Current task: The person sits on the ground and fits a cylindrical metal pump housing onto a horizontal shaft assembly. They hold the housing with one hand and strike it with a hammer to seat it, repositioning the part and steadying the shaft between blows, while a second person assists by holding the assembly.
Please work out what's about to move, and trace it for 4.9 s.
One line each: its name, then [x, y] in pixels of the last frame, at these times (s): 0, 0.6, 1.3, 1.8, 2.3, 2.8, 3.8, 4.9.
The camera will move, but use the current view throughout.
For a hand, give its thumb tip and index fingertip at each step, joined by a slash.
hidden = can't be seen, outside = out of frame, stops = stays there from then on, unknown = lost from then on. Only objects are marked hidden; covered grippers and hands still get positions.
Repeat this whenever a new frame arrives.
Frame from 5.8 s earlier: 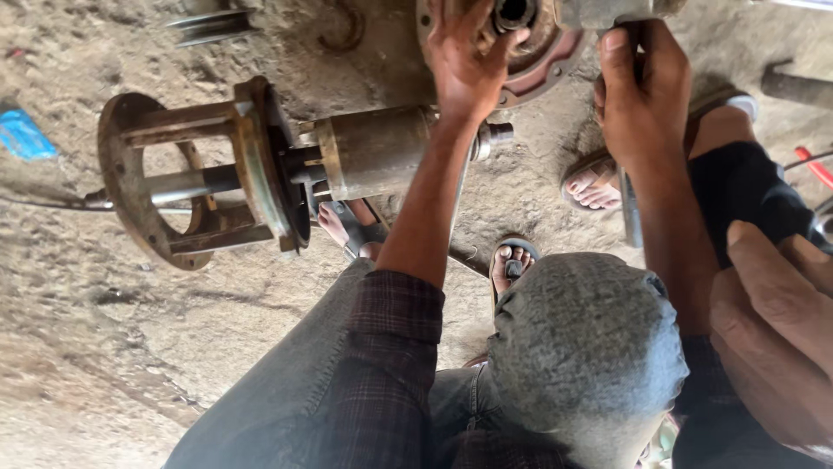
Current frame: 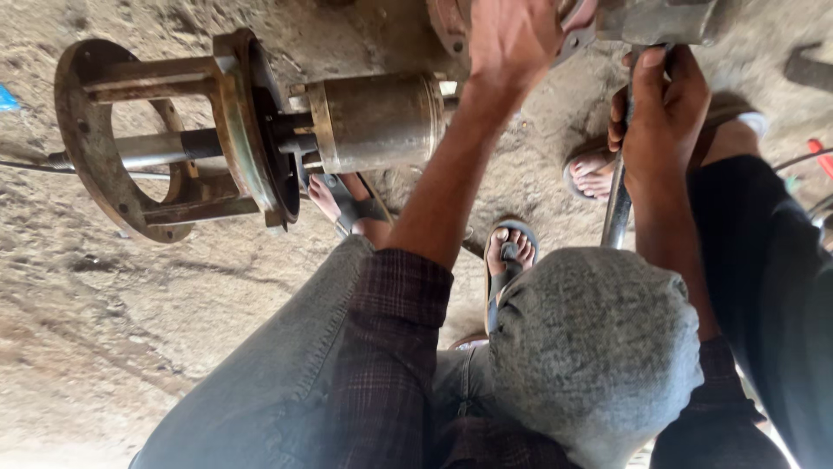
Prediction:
metal-handled hammer: [638, 85] [620, 84] [634, 21] [602, 38] [645, 114] [620, 30] [612, 132] [605, 136]
left hand: outside [467, 1]/outside [433, 4]/[429, 12] outside/[423, 5] outside outside unknown
right hand: [651, 51]/[636, 66] outside [618, 13]/[620, 18] [600, 20]/[607, 16] [667, 69]/[649, 72] [580, 4]/outside [619, 106]/[602, 120] [615, 112]/[592, 124]

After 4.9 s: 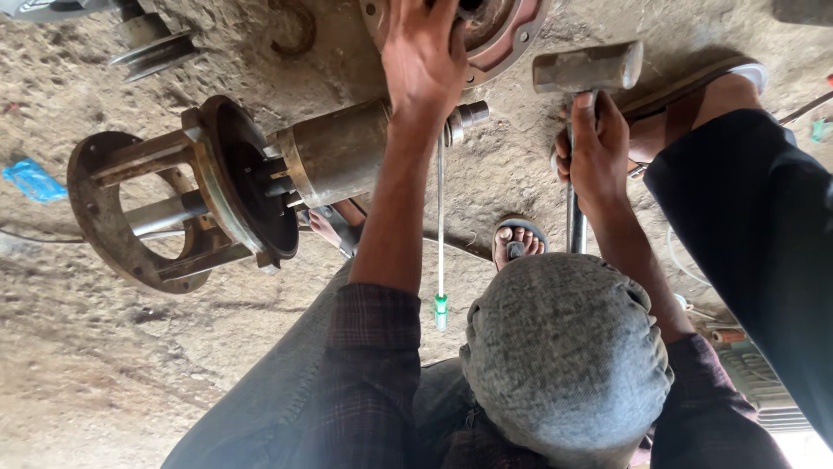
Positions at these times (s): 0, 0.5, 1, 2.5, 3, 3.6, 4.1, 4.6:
metal-handled hammer: [582, 117] [573, 80] [570, 80] [594, 131] [578, 127] [581, 120] [547, 126] [527, 134]
short metal sleeve: [469, 5] [468, 9] hidden hidden hidden [397, 3] outside outside
round reddish pump housing: [471, 23] [471, 23] [471, 23] hidden [538, 13] stops
left hand: [464, 25]/outside [468, 6]/outside outside/[449, 1] unknown
right hand: [584, 92]/[568, 107] [570, 26]/[562, 50] [568, 11]/[560, 34] [586, 120]/[582, 134] [570, 120]/[568, 133] [558, 129]/[568, 133] [530, 133]/[547, 128] [511, 142]/[531, 130]

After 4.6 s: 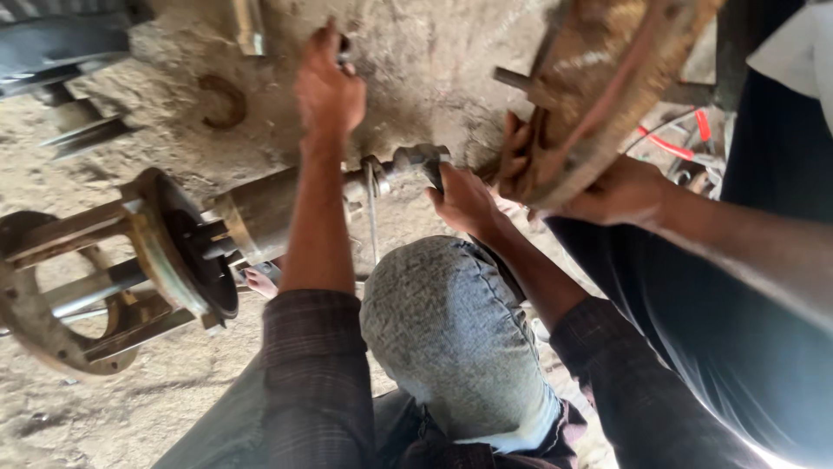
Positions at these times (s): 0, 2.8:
short metal sleeve: [342, 55] [375, 132]
left hand: [344, 61]/[330, 11] [399, 81]/[381, 79]

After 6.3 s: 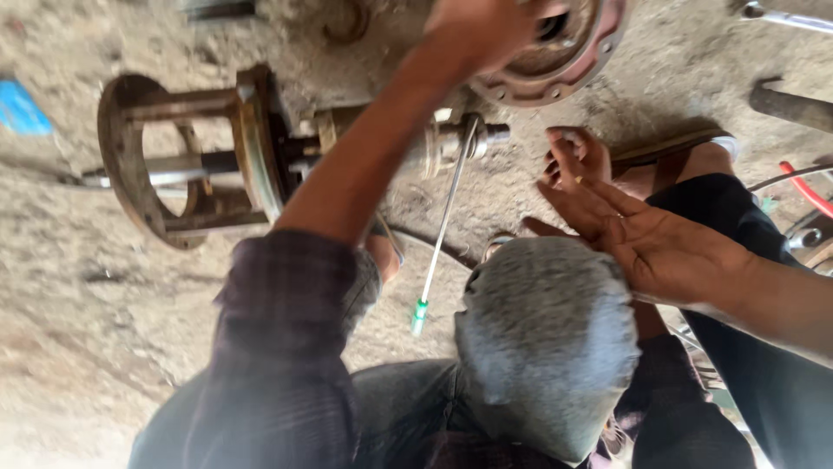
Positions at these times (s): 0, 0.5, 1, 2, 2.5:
green-handled screwdriver: [444, 224] [442, 229] [542, 162] [609, 51] hidden
right hand: [624, 193]/[571, 175] [628, 177]/[566, 166] [602, 183]/[566, 160] outside [626, 98]/[622, 108]

